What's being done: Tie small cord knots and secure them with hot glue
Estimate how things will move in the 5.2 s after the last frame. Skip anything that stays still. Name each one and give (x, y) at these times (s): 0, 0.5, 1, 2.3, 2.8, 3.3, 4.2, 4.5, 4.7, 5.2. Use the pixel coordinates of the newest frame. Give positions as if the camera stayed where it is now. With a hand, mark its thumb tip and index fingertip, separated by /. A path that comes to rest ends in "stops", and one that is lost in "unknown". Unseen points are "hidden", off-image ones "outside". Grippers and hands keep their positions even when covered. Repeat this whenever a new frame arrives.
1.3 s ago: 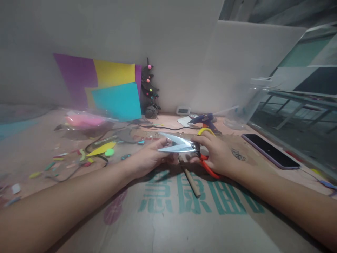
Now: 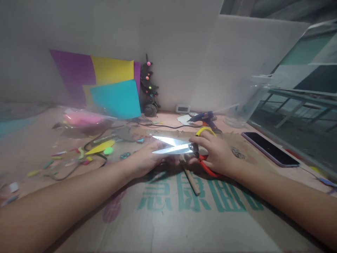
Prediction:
scissors with red and yellow handles: (193, 148) (194, 149) (201, 134) (194, 139) stops
small teal disc with cord knot: hidden hidden (172, 140) (175, 141) (175, 142) (176, 142) (176, 144) (180, 155) stops
left hand: (180, 154)/(182, 155) (179, 155)/(180, 159) (175, 141)/(170, 145) (174, 141)/(170, 146) (174, 142)/(170, 147) (174, 142)/(171, 148) (174, 142)/(172, 148) (177, 150)/(175, 157) stops
right hand: (189, 160)/(189, 142) (190, 158)/(189, 143) (193, 142)/(193, 129) (188, 144)/(186, 143) (187, 146)/(186, 141) (189, 147)/(187, 140) (194, 134)/(195, 145) (190, 154)/(185, 147) (186, 150)/(187, 152) (323, 158)/(304, 191)

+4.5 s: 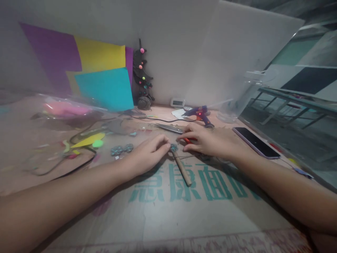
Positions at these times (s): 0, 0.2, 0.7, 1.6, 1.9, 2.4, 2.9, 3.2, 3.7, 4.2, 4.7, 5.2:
small teal disc with cord knot: (173, 148) (174, 147) (173, 146) (170, 145) (170, 145) (166, 139) (167, 139) (168, 139) (169, 138) (170, 140) (171, 139) (167, 134)
left hand: (171, 143)/(168, 150) (171, 143)/(168, 150) (170, 143)/(167, 149) (167, 141)/(165, 146) (167, 141)/(165, 146) (162, 137)/(162, 141) (162, 137)/(163, 142) (165, 136)/(164, 140) (165, 137)/(165, 139) (171, 140)/(166, 146) (171, 140)/(166, 146) (165, 136)/(164, 138)
right hand: (184, 147)/(178, 141) (180, 143)/(180, 145) (311, 148)/(286, 179) (202, 171)/(183, 175) (211, 156)/(194, 176) (198, 202)/(170, 203) (249, 198)/(215, 219) (192, 147)/(199, 162) (172, 141)/(172, 143) (173, 139)/(174, 147) (174, 137)/(175, 140) (232, 128)/(226, 138)

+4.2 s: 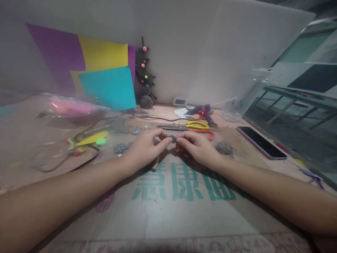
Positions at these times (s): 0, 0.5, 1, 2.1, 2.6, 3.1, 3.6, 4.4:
small teal disc with cord knot: (173, 139) (173, 138) (170, 133) (178, 141) (176, 141) (175, 146) (174, 142) (165, 135)
left hand: (174, 139)/(169, 145) (174, 139)/(169, 145) (167, 134)/(166, 137) (174, 138)/(172, 138) (173, 143)/(170, 148) unknown
right hand: (176, 138)/(177, 146) (177, 136)/(177, 139) (237, 127)/(230, 137) (179, 138)/(182, 143) (181, 137)/(180, 142) (178, 145)/(180, 149) (189, 126)/(191, 131) (185, 137)/(184, 140)

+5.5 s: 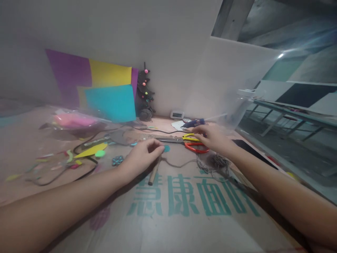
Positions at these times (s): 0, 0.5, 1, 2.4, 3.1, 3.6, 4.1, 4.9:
small teal disc with cord knot: (166, 148) (162, 143) (162, 143) stops
blue hot glue gun: (195, 123) (195, 123) (195, 124) (200, 140) (191, 152) stops
left hand: (166, 147)/(163, 151) (160, 142)/(158, 148) (159, 142)/(157, 147) (162, 145)/(159, 150) stops
right hand: (194, 134)/(191, 132) (188, 142)/(184, 141) (199, 132)/(195, 132) (191, 148)/(191, 147) (185, 155)/(187, 155) stops

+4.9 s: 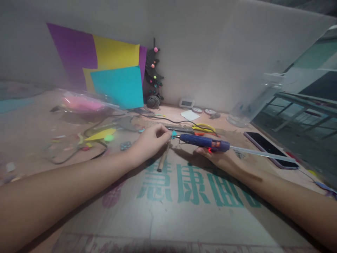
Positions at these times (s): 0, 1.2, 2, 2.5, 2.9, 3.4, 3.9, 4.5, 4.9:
blue hot glue gun: (205, 143) (205, 141) (205, 141) (206, 141) (206, 141) (206, 142) (206, 143) (206, 142) (218, 134)
right hand: (195, 146)/(197, 147) (194, 145)/(196, 140) (195, 145)/(196, 142) (195, 145)/(197, 142) (195, 145)/(197, 143) (195, 146)/(198, 147) (195, 146)/(198, 147) (196, 144)/(196, 142) (205, 134)/(203, 141)

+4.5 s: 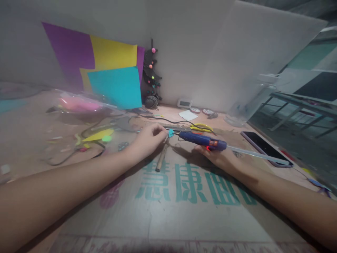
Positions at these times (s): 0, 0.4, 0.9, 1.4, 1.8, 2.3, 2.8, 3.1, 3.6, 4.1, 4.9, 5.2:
small teal disc with cord knot: (171, 133) (169, 130) (171, 134) (171, 133) (171, 132) (172, 134) (174, 135) (175, 135) (176, 137) (177, 136) (174, 137) (174, 137)
blue hot glue gun: (203, 141) (214, 133) (212, 104) (206, 113) stops
left hand: (170, 132)/(165, 137) (166, 131)/(164, 135) (171, 132)/(166, 137) (168, 131)/(165, 136) (169, 132)/(165, 136) (170, 132)/(166, 137) (172, 133)/(168, 138) (173, 134)/(168, 140) (176, 136)/(171, 141) (179, 141)/(177, 143) (173, 141)/(170, 145) (172, 141)/(170, 145)
right hand: (194, 144)/(194, 142) (203, 134)/(201, 140) (205, 111)/(206, 113) (210, 118)/(215, 120) (181, 158)/(182, 148) (185, 141)/(184, 139) (181, 137)/(183, 140) (182, 135)/(184, 138) (177, 140)/(179, 142) (178, 139)/(181, 142) (182, 141)/(181, 141) (183, 140)/(182, 141)

